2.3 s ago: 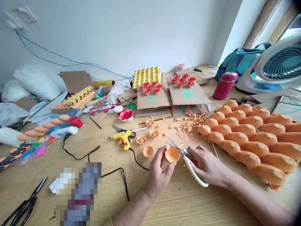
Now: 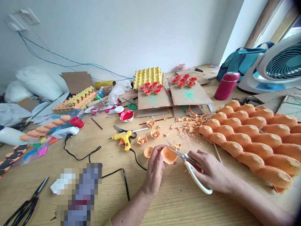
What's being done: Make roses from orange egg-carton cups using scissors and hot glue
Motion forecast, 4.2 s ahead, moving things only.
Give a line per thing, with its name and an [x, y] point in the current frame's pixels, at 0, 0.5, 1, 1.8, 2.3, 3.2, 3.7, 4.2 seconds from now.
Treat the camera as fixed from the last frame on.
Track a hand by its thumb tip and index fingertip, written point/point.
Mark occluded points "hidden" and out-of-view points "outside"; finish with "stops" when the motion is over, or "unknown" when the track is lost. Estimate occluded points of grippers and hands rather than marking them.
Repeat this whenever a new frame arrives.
orange egg-carton cup: [169, 155] [171, 157] [170, 157] [171, 159] [167, 156] [143, 155] [137, 154] [132, 153]
white-handled scissors: [188, 163] [188, 162] [188, 163] [188, 164] [190, 153] [200, 149] [178, 146] [187, 156]
left hand: [161, 153]/[167, 150] [164, 155]/[167, 153] [161, 154]/[167, 151] [162, 155]/[169, 153] [158, 152]/[164, 151] [134, 153]/[141, 149] [127, 153]/[136, 149] [121, 153]/[130, 149]
right hand: [186, 166]/[194, 171] [185, 166]/[192, 168] [185, 166]/[195, 171] [186, 166]/[195, 170] [188, 157]/[197, 161] [203, 153]/[209, 156] [179, 149]/[184, 147] [189, 159]/[196, 159]

